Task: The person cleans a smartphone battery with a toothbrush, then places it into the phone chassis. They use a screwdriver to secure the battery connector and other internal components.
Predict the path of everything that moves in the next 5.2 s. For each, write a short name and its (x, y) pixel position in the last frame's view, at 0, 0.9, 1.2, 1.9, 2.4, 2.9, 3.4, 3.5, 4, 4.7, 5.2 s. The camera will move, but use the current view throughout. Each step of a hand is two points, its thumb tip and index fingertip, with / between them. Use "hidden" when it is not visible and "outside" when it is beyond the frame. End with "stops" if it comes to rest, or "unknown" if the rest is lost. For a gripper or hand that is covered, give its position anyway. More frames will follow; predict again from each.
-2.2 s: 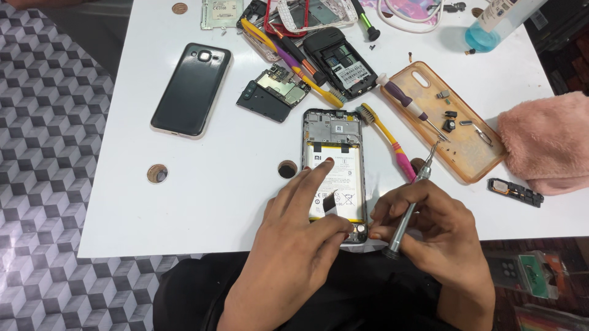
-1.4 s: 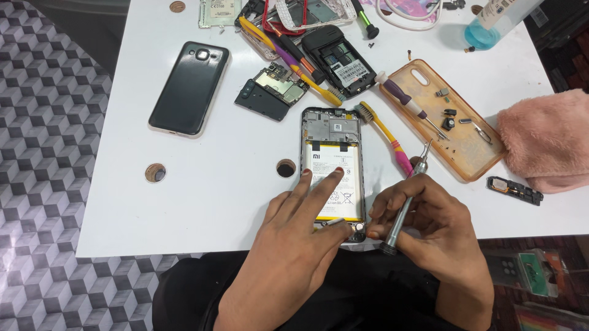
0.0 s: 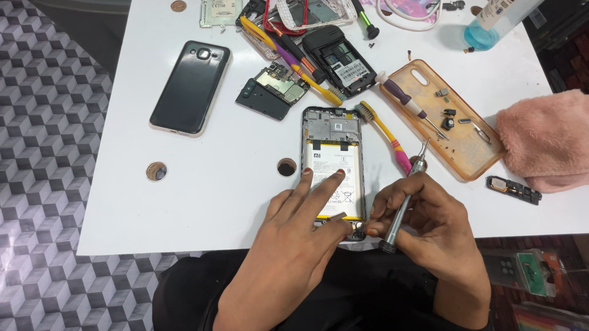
silver precision screwdriver: (405, 202) (404, 202) (404, 202) (402, 201) (402, 201) (432, 209) (444, 228) (448, 224) (447, 250) (436, 269) (426, 282)
black flat ribbon cable: (337, 218) (334, 224) (335, 224) (338, 238) (343, 245) (344, 243) (344, 242) (344, 241) (341, 231) stops
left hand: (338, 243)/(346, 228) (339, 248)/(349, 231) (340, 249)/(350, 233) (343, 247)/(350, 234) (350, 246)/(344, 234) (349, 244)/(346, 236) (352, 246)/(349, 239) (351, 248)/(349, 239) (341, 250)/(351, 230) (338, 249)/(348, 230) (337, 246)/(346, 228)
right hand: (378, 225)/(394, 206) (375, 226)/(394, 206) (374, 227)/(393, 207) (373, 228)/(390, 207) (373, 225)/(388, 207) (413, 197)/(413, 191) (441, 235)/(412, 219) (409, 221)/(416, 215) (419, 253)/(399, 231) (389, 267)/(385, 233) (379, 273)/(380, 241)

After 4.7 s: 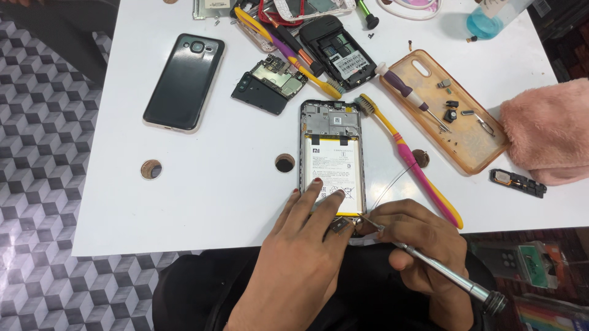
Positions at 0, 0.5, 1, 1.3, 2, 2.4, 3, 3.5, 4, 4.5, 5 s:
silver precision screwdriver: (434, 265) (424, 277) (426, 275) (423, 274) (417, 275) (420, 275) (419, 274) (419, 274) (417, 270) (434, 257) (429, 259)
black flat ribbon cable: (339, 224) (338, 223) (343, 222) (342, 221) (344, 216) stops
left hand: (336, 245)/(346, 225) (335, 243)/(343, 224) (334, 244)/(344, 223) (336, 244)/(345, 220) (331, 240)/(344, 216) (332, 239)/(343, 214) (332, 241)/(345, 212) stops
right hand: (387, 263)/(383, 228) (377, 270)/(378, 236) (383, 272)/(382, 235) (377, 269)/(378, 232) (374, 269)/(378, 237) (382, 268)/(383, 235) (381, 269)/(382, 235) (374, 268)/(380, 241) (377, 262)/(381, 232) (392, 253)/(391, 226) (383, 253)/(389, 223)

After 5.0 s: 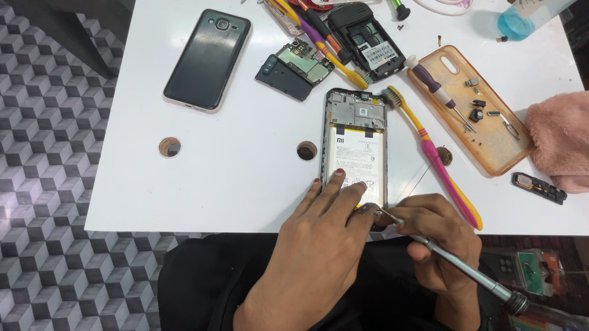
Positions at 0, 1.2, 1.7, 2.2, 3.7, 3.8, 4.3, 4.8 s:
silver precision screwdriver: (452, 260) (431, 254) (426, 259) (424, 259) (526, 237) (527, 235) (528, 257) hidden
thin black antenna wire: (419, 181) (420, 184) (415, 185) (416, 184) (440, 267) (438, 265) (429, 266) (420, 268)
black flat ribbon cable: (366, 209) (350, 184) (350, 166) (343, 162) (359, 210) (359, 209) (361, 212) (359, 216)
left hand: (353, 233)/(367, 209) (354, 228)/(354, 212) (358, 213)/(353, 193) (355, 222)/(362, 211) (431, 276)/(406, 272) (427, 276)/(402, 271) (430, 275)/(399, 278) (415, 262)/(385, 255)
right hand: (405, 251)/(410, 220) (390, 218)/(411, 225) (388, 223)/(409, 232) (387, 221)/(410, 234) (520, 268)/(539, 248) (520, 264)/(538, 249) (477, 225)/(512, 225) (435, 280)/(449, 270)

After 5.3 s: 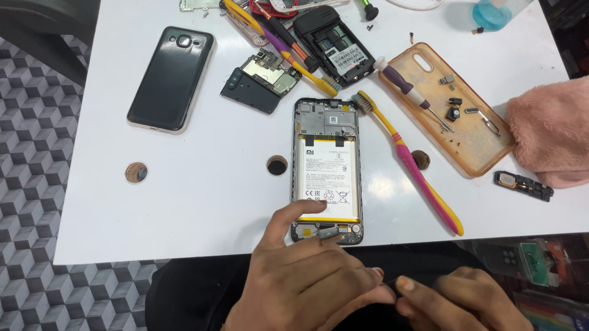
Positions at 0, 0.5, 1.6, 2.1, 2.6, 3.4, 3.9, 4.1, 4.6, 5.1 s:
silver precision screwdriver: hidden hidden (445, 301) (439, 299) (436, 295) (433, 292) (394, 290) (392, 292) (389, 289) (392, 287)
thin black antenna wire: (390, 283) (382, 270) (386, 262) (383, 260) (383, 258) (378, 252) (361, 229) (358, 232) stops
black flat ribbon cable: (329, 234) (327, 228) (327, 224) (326, 217) (328, 219) (329, 210) (313, 179) stops
left hand: (389, 296)/(362, 286) (380, 288)/(360, 285) (369, 274)/(374, 267) (368, 273)/(372, 264) (369, 273)/(370, 265) (359, 258)/(362, 246) (338, 235)/(345, 222) (336, 240)/(348, 225) (330, 252)/(345, 230) (325, 253)/(344, 234)
right hand: (402, 303)/(405, 281) (383, 288)/(389, 268) (390, 272)/(398, 251) (389, 269)/(396, 252) (390, 265)/(394, 252) (386, 256)/(389, 243) (365, 238)/(372, 229) (365, 239)/(369, 232) (362, 237)/(366, 226) (370, 237)/(364, 226)

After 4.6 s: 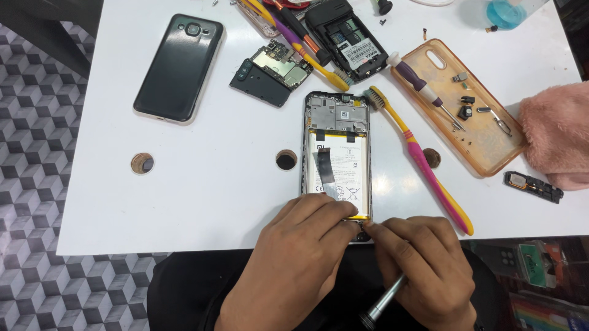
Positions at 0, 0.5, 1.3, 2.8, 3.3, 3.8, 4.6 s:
silver precision screwdriver: (398, 285) (401, 283) (411, 281) stops
thin black antenna wire: (365, 225) (364, 226) (374, 234) stops
left hand: (338, 247)/(354, 225) (334, 247)/(354, 229) (338, 249)/(353, 227) (338, 255)/(349, 239) stops
right hand: (370, 232)/(375, 221) (378, 232)/(374, 221) (377, 237)/(408, 234) (373, 235)/(403, 240) (371, 236)/(399, 239) stops

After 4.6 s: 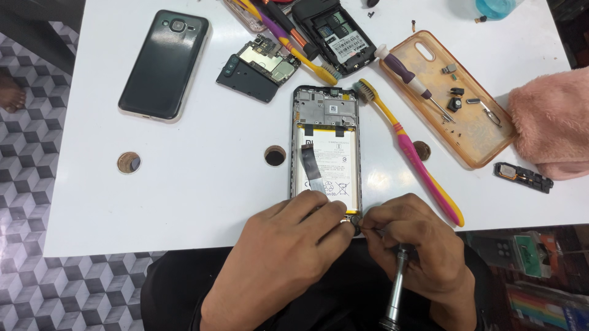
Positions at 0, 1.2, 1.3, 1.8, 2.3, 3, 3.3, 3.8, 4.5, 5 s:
left hand: (331, 245)/(338, 233) (325, 241)/(337, 230) (325, 242)/(336, 231) (326, 242)/(333, 233) (325, 244)/(335, 233) (325, 238)/(336, 230) (324, 239)/(337, 228) (319, 237)/(338, 225) (326, 243)/(335, 232) (328, 247)/(333, 237)

